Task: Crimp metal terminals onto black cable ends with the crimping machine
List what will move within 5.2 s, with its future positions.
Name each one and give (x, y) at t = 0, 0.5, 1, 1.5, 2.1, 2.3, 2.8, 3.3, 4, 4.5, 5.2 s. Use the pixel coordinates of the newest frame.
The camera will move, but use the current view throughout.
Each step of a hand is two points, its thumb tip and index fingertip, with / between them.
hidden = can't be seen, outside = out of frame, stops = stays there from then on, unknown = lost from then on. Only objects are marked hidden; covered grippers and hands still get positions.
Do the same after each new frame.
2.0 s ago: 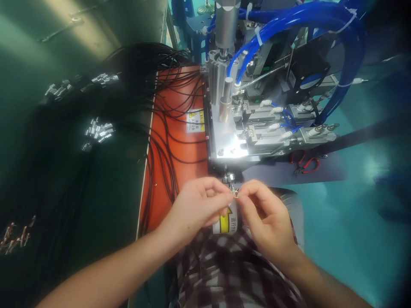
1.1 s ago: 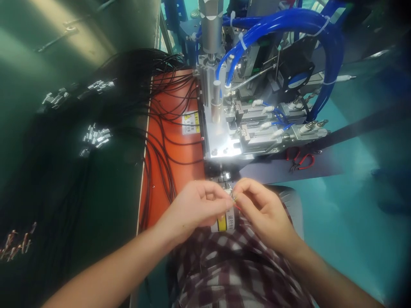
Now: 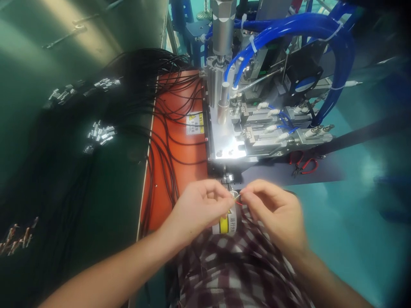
left hand: (238, 200)/(230, 205) (238, 200)/(230, 204) (238, 204)/(232, 209) (237, 196)/(224, 203) (234, 196)/(224, 204) (229, 192)/(224, 201) (233, 194)/(224, 203) (237, 195)/(230, 198) (235, 193)/(229, 198) (236, 198)/(230, 203) (234, 191)/(229, 197)
right hand: (242, 193)/(242, 200) (237, 194)/(240, 205) (239, 198)/(244, 210) (237, 187)/(234, 196) (233, 191)/(237, 202) (243, 186)/(243, 198) (235, 195)/(236, 203) (236, 198)/(239, 206) (239, 198)/(240, 208) (242, 197)/(240, 204) (235, 191)/(238, 201)

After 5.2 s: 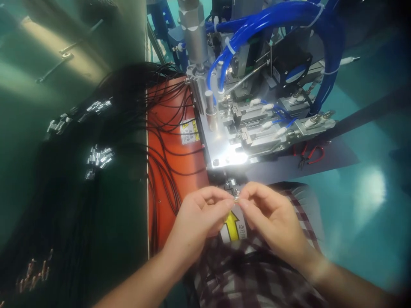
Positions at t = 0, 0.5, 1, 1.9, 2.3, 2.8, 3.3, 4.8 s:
black cable with exposed wire ends: (236, 200) (235, 201) (233, 202) (234, 199) (235, 204) (240, 212) (243, 216) (247, 218)
left hand: (237, 200)/(233, 206) (234, 201)/(229, 208) (234, 201)/(230, 210) (234, 198)/(232, 204) (234, 201)/(232, 213) (244, 213)/(236, 223) (241, 213)/(236, 224) (246, 218)/(245, 227)
right hand: (238, 199)/(242, 209) (239, 198)/(239, 201) (233, 201)/(237, 205) (234, 197)/(240, 208) (236, 197)/(242, 210) (240, 208)/(250, 217) (245, 213)/(252, 223) (249, 227)/(252, 224)

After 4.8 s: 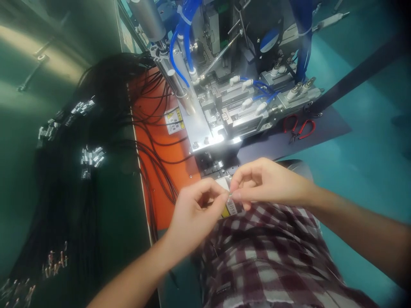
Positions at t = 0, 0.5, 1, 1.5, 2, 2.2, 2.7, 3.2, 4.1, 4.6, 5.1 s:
black cable with exposed wire ends: (229, 194) (230, 194) (231, 194) (231, 193) (230, 192) (221, 182) (211, 176) (214, 178) (214, 181) stops
left hand: (229, 194)/(228, 203) (230, 193)/(225, 202) (229, 193)/(227, 200) (229, 195)/(228, 202) (231, 196)/(228, 201) (224, 187)/(221, 190) (210, 173)/(209, 182) (210, 176)/(211, 184) (212, 177)/(210, 182) (214, 179)/(213, 186) (214, 179)/(213, 185)
right hand: (230, 202)/(234, 199) (233, 202)/(235, 202) (231, 206)/(232, 199) (234, 197)/(237, 200) (237, 188)/(235, 197) (229, 180)/(227, 189) (212, 177)/(216, 181) (215, 177)/(219, 185) (216, 179)/(219, 188) (216, 179)/(221, 188) (215, 184)/(220, 187)

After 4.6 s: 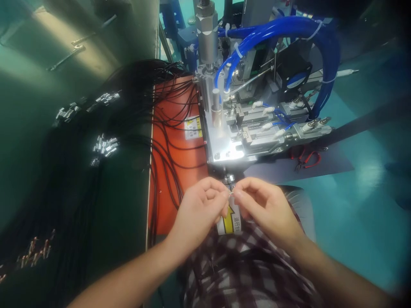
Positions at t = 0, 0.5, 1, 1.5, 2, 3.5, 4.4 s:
left hand: (229, 191)/(227, 198) (230, 191)/(228, 197) (236, 194)/(230, 200) (238, 194)/(230, 202) (237, 194)/(229, 202) (238, 199)/(234, 204) (238, 198)/(234, 207)
right hand: (233, 192)/(236, 201) (231, 196)/(234, 200) (233, 198)/(237, 200) (235, 197)/(239, 203) (233, 195)/(237, 200) (239, 200)/(245, 213) (237, 201)/(241, 205)

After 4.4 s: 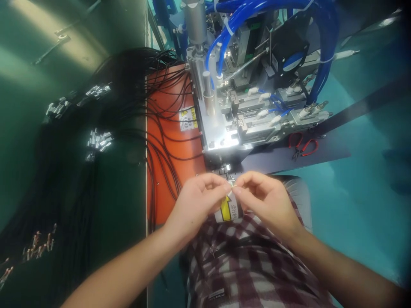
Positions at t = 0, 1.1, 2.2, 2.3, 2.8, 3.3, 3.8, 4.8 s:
black cable with exposed wire ends: (232, 187) (231, 186) (231, 185) (231, 185) (230, 184) (230, 184) (231, 184) (229, 167)
left hand: (233, 185)/(229, 194) (231, 185)/(226, 195) (233, 184)/(228, 192) (233, 183)/(227, 192) (232, 184)/(227, 193) (232, 184)/(226, 193) (231, 185)/(226, 194) (213, 176)/(225, 170)
right hand: (232, 189)/(236, 192) (233, 180)/(242, 196) (234, 185)/(238, 193) (235, 183)/(238, 194) (234, 182)/(237, 192) (233, 181)/(236, 192) (233, 181)/(235, 191) (236, 162)/(238, 171)

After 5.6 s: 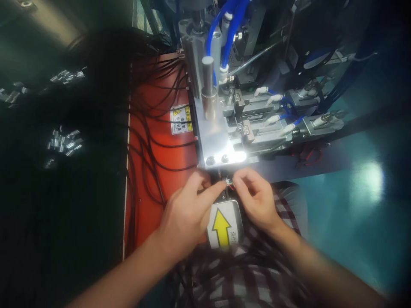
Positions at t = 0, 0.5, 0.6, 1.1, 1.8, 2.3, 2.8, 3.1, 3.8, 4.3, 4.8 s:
right hand: (235, 178)/(236, 188) (235, 179)/(235, 188) (235, 179)/(235, 188) (233, 178)/(235, 188) (235, 181)/(236, 187) (236, 180)/(235, 187) (236, 180)/(235, 187) (236, 180)/(235, 186) (237, 178)/(235, 186) (237, 186)/(237, 189) (239, 185)/(237, 187)

